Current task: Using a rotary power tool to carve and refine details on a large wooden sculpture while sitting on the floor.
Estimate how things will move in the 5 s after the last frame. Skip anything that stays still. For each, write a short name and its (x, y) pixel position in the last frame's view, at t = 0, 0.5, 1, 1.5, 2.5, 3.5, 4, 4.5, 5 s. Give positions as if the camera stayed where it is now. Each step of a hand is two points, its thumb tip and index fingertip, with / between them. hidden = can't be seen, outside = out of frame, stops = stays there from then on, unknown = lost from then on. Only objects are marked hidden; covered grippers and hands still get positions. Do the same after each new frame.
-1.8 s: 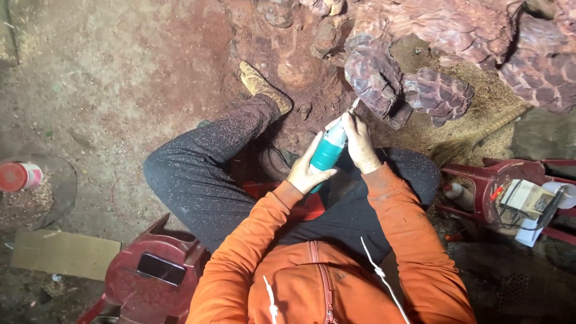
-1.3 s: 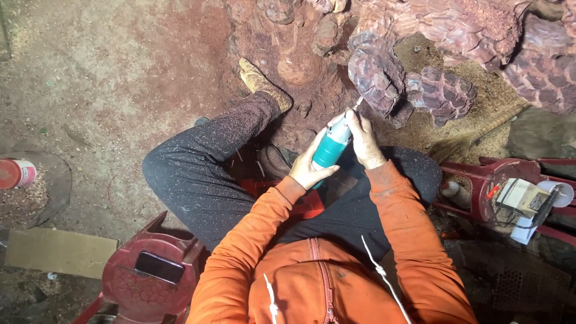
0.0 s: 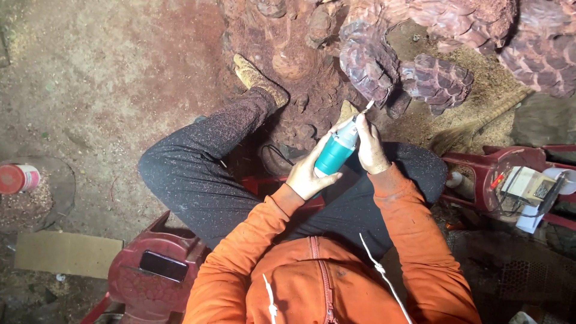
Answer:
teal rotary carving tool: (337, 151) (335, 149) (333, 149) (332, 147) (328, 145) (327, 142) (326, 141) (326, 141) (344, 145)
left hand: (344, 180)/(330, 133) (341, 176)/(329, 131) (339, 175)/(326, 130) (338, 173)/(325, 130) (335, 170)/(321, 127) (331, 170)/(318, 126) (331, 169)/(317, 125) (331, 169)/(317, 126) (352, 168)/(337, 131)
right hand: (357, 113)/(346, 121) (357, 110)/(347, 118) (354, 112)/(345, 115) (353, 108)/(343, 115) (349, 101)/(343, 107) (350, 101)/(347, 106) (350, 101)/(347, 105) (344, 101)/(342, 105) (351, 120)/(348, 127)

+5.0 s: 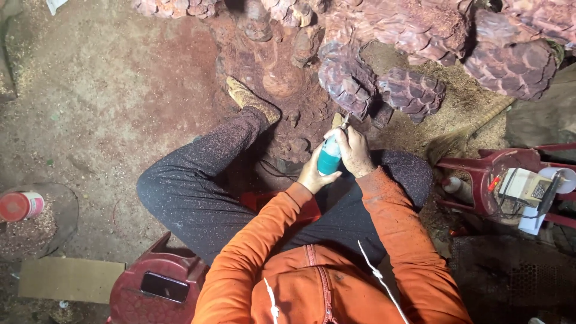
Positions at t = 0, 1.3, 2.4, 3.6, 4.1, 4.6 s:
teal rotary carving tool: (330, 154) (330, 150) (333, 141) (316, 145) (304, 141) (267, 103)
left hand: (341, 175)/(324, 141) (344, 169)/(326, 137) (349, 158)/(331, 125) (330, 164)/(315, 133) (316, 160)/(302, 132) (255, 132)/(264, 80)
right hand: (333, 130)/(332, 137) (331, 124)/(331, 129) (330, 114)/(330, 123) (314, 105)/(317, 121) (306, 100)/(304, 114) (303, 74)/(282, 77)

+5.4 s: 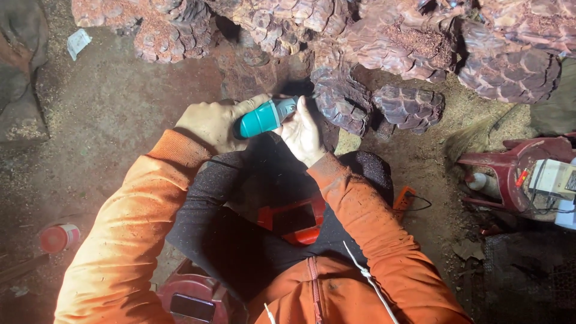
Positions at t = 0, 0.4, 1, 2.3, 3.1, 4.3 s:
teal rotary carving tool: (265, 117) (265, 121) (270, 134) (287, 155) (309, 167) (296, 158)
left hand: (241, 143)/(262, 94) (243, 146)/(261, 96) (254, 163)/(262, 111) (286, 182)/(276, 137) (318, 193)/(294, 150) (303, 187)/(282, 140)
right hand: (303, 97)/(281, 91) (302, 100)/(281, 97) (301, 105)/(279, 107) (302, 120)/(289, 128) (315, 129)/(302, 142) (309, 117)/(297, 132)

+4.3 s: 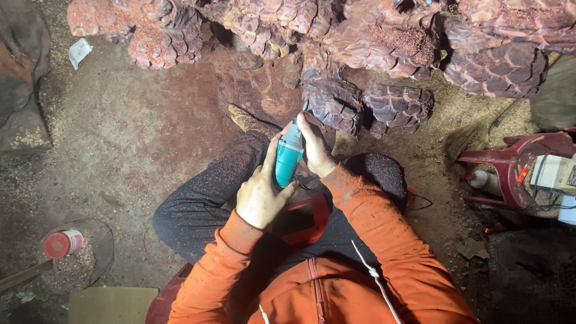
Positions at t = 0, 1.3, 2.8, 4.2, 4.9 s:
teal rotary carving tool: (289, 156) (296, 165) (304, 161) (304, 172) (295, 170)
left hand: (297, 185)/(274, 139) (307, 191)/(283, 146) (318, 179)/(291, 143) (319, 196)/(290, 152) (310, 194)/(283, 148)
right hand: (300, 115)/(289, 130) (302, 127)/(293, 142) (302, 126)/(299, 137) (309, 130)/(299, 145) (305, 128)/(296, 147)

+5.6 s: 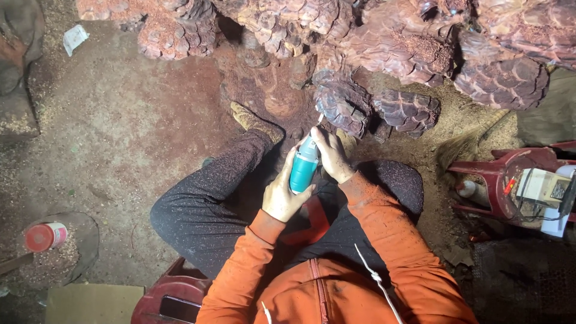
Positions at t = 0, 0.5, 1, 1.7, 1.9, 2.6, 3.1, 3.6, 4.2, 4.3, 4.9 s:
teal rotary carving tool: (304, 167) (306, 169) (286, 156) (284, 148) (283, 146) (288, 162) (294, 156) (291, 157) (267, 136) (266, 123) (273, 110)
left hand: (317, 189)/(294, 147) (318, 187)/(294, 145) (292, 184)/(280, 134) (280, 180)/(274, 127) (276, 179)/(274, 127) (289, 190)/(280, 141) (300, 180)/(286, 137) (302, 179)/(285, 132) (278, 166)/(265, 114) (264, 158)/(263, 103) (257, 142)/(263, 92)
right hand: (310, 128)/(302, 144) (311, 131)/(302, 146) (302, 116)/(291, 129) (308, 114)/(295, 123) (310, 113)/(297, 123) (301, 124)/(293, 136) (307, 121)/(296, 134) (307, 121)/(300, 135) (285, 96)/(275, 108) (296, 89)/(283, 102) (310, 83)/(290, 88)

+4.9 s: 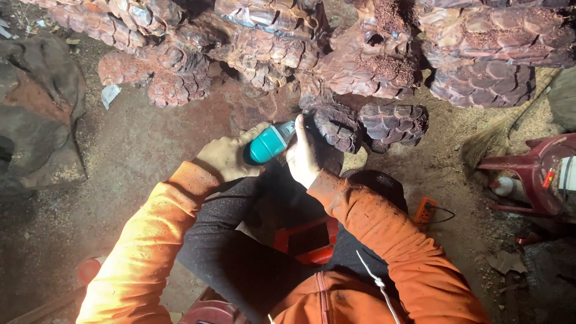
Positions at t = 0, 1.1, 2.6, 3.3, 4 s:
teal rotary carving tool: (271, 142) (277, 155) (272, 166) (267, 138) (265, 141)
left hand: (260, 173)/(261, 127) (278, 184)/(267, 138) (276, 191)/(264, 147) (252, 165)/(249, 134) (249, 169)/(245, 139)
right hand: (300, 114)/(286, 119) (297, 118)/(281, 131) (288, 128)/(274, 141) (302, 112)/(284, 114) (296, 110)/(275, 114)

